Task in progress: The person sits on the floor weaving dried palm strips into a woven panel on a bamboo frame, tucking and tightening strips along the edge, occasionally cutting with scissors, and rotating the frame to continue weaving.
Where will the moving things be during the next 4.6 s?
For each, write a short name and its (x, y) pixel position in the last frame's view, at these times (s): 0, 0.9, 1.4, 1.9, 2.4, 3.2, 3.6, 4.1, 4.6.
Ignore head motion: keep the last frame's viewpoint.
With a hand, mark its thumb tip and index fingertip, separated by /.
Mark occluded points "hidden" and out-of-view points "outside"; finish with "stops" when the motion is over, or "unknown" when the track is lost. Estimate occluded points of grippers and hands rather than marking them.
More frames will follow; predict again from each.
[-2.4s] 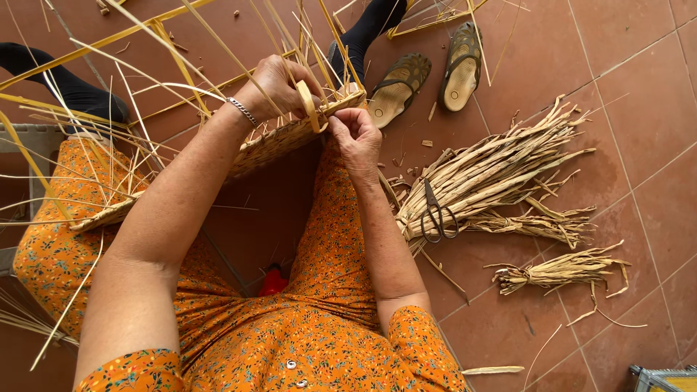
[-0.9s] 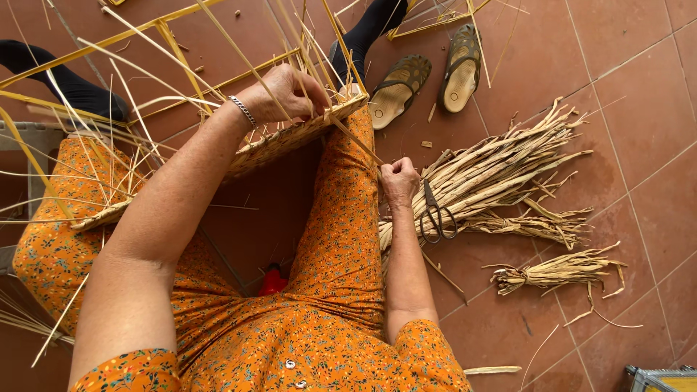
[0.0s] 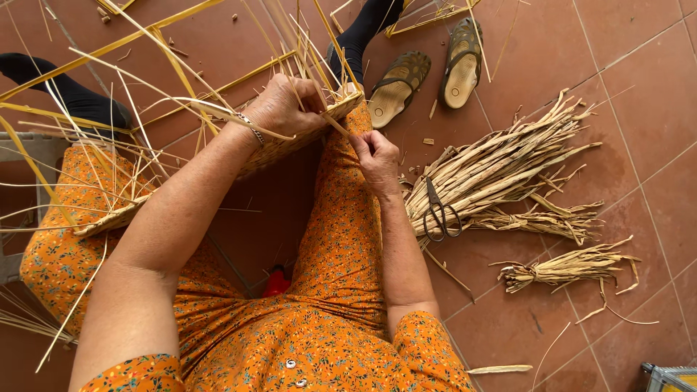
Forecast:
dried palm weaving strip: (340, 128) (328, 126) (322, 109) (315, 98) (320, 104) (357, 133) (364, 139) (347, 118) (343, 122)
left hand: (326, 119)/(322, 108) (317, 110)/(318, 67) (306, 83)/(314, 85) (333, 97)/(329, 89) (330, 99)/(330, 93) (335, 102)/(341, 99) (335, 119)/(336, 108) (341, 95)/(328, 103) (331, 94)/(331, 99)
right hand: (352, 136)/(356, 144) (339, 157)/(352, 169) (364, 102)/(355, 107) (332, 108)/(340, 110) (335, 111)/(339, 105) (380, 143)/(378, 148) (389, 155)/(388, 154) (345, 109)/(356, 119) (353, 126)/(357, 134)

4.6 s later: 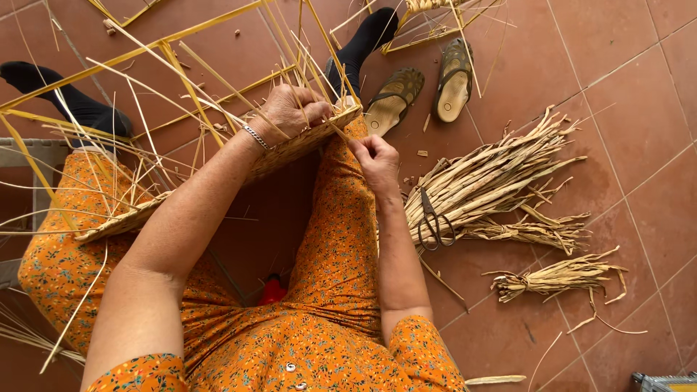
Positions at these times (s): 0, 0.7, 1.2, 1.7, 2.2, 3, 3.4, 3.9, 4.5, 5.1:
dried palm weaving strip: (341, 133) (345, 139) (338, 126) (331, 99) (336, 100) (340, 129) (352, 147) (338, 127) (373, 134) (341, 116)
left hand: (330, 106)/(331, 111) (333, 109)/(337, 82) (329, 107)/(335, 79) (323, 93)/(329, 87) (339, 111)/(331, 100) (334, 108)/(338, 105) (323, 129)/(333, 113) (333, 126)/(328, 117) (336, 99)/(351, 92) (340, 111)/(345, 70)
right hand: (351, 137)/(355, 145) (366, 149)/(359, 158) (356, 144)/(359, 161) (363, 110)/(353, 115) (333, 118)/(341, 119) (356, 157)/(357, 161) (377, 175)/(377, 165) (345, 132)/(354, 138) (388, 141)/(378, 130) (353, 124)/(351, 138)

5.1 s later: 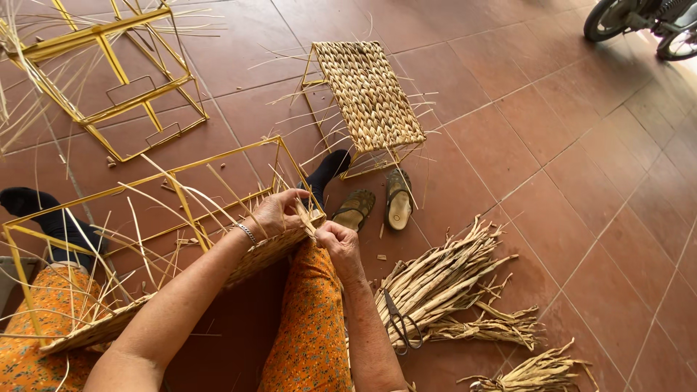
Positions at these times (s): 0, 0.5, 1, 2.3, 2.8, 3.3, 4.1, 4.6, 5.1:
dried palm weaving strip: (309, 225) (306, 215) (306, 217) (326, 243) (312, 232) (320, 229) (309, 214) stops
left hand: (309, 221)/(312, 191) (304, 211)/(305, 204) (311, 219)/(305, 214) (308, 223)/(311, 220) (315, 215)/(316, 212) (313, 217)/(313, 216) (309, 221)/(296, 181) (310, 197)/(309, 193) (316, 204)/(310, 200)
right hand: (320, 231)/(319, 242) (330, 222)/(323, 221) (306, 227)/(314, 226) (353, 257)/(353, 259) (315, 237)/(319, 238) (322, 231)/(328, 237) (316, 220)/(320, 232) (324, 218)/(326, 215) (313, 218)/(322, 222)

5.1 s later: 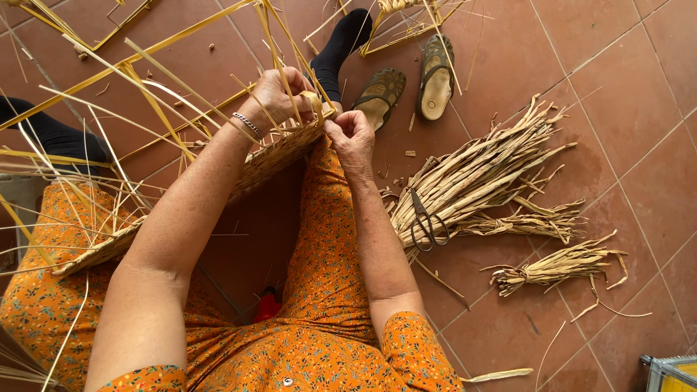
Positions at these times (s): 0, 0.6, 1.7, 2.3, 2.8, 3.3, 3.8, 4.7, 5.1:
dried palm weaving strip: (316, 105) (323, 104) (350, 138) (336, 125) (336, 133) (340, 94) (326, 106) (323, 97) (321, 105)
left hand: (325, 98)/(317, 92) (332, 109)/(326, 101) (329, 115)/(328, 110) (323, 103)/(321, 110) (320, 99)/(329, 94) (333, 111)/(318, 76) (324, 86)/(318, 87) (334, 104)/(320, 93) (328, 109)/(323, 102)
right hand: (324, 116)/(336, 119) (326, 120)/(332, 116) (369, 145)/(368, 137) (335, 123)/(350, 134) (356, 142)/(355, 139) (353, 109)/(350, 127) (354, 109)/(349, 108) (326, 117)/(333, 117) (326, 123)/(331, 121)

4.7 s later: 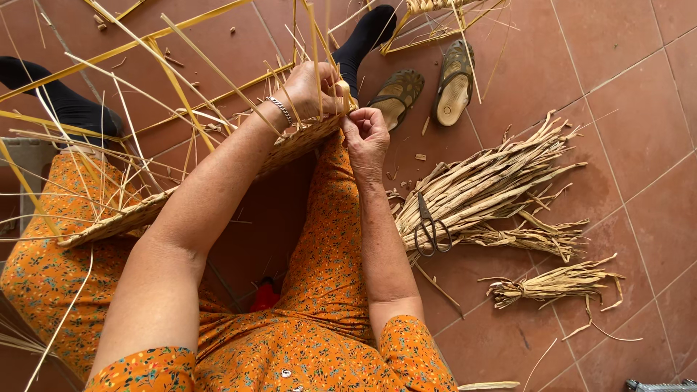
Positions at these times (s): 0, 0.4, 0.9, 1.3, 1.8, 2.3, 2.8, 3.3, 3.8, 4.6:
dried palm weaving strip: (343, 93) (340, 101) (364, 136) (355, 122) (361, 125) (354, 102) (343, 102) (351, 96) (351, 101) (365, 132)
left hand: (353, 101)/(340, 88) (347, 105)/(343, 98) (341, 117)/(348, 108) (350, 120)/(340, 111) (341, 100)/(352, 89) (352, 101)/(355, 86) (353, 103)/(343, 94) (354, 105)/(336, 86) (351, 110)/(344, 97) (338, 109)/(352, 109)
right hand: (344, 113)/(351, 113) (344, 119)/(348, 118) (388, 146)/(389, 149) (356, 125)/(363, 131) (385, 136)/(378, 124) (367, 104)/(359, 119) (348, 111)/(358, 111) (347, 112)/(355, 111) (347, 118)/(354, 118) (384, 148)/(387, 138)

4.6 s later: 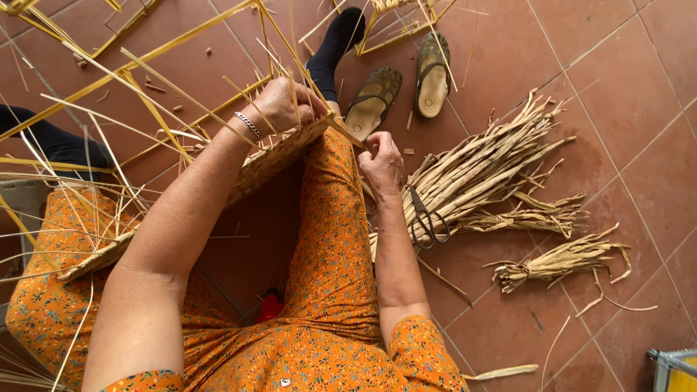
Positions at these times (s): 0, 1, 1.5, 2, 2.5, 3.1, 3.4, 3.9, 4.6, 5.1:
yellow basket frame with partly woven panel: (190, 166) (189, 165) (187, 161) (188, 160) (190, 161) (190, 164) (191, 165) (189, 162) (193, 162) (203, 181)
dried palm weaving strip: (346, 133) (329, 85) (326, 85) (330, 86) (317, 100) (318, 100) (319, 103) (336, 120) (353, 126) (356, 127)
left hand: (316, 114)/(330, 112) (326, 95)/(323, 94) (331, 97)/(347, 38) (328, 79)/(324, 68) (325, 106)/(319, 93) (327, 111)/(316, 94) (329, 110)/(316, 95) (329, 105)/(317, 97) (260, 112)/(273, 99) (195, 267)/(197, 254)
right hand: (368, 146)/(369, 136) (358, 80)/(341, 92) (325, 117)/(331, 105) (321, 110)/(329, 100) (323, 110)/(337, 107) (323, 113)/(332, 112) (322, 115)/(330, 109) (351, 122)/(352, 129) (372, 132)/(376, 137) (333, 142)/(342, 123)

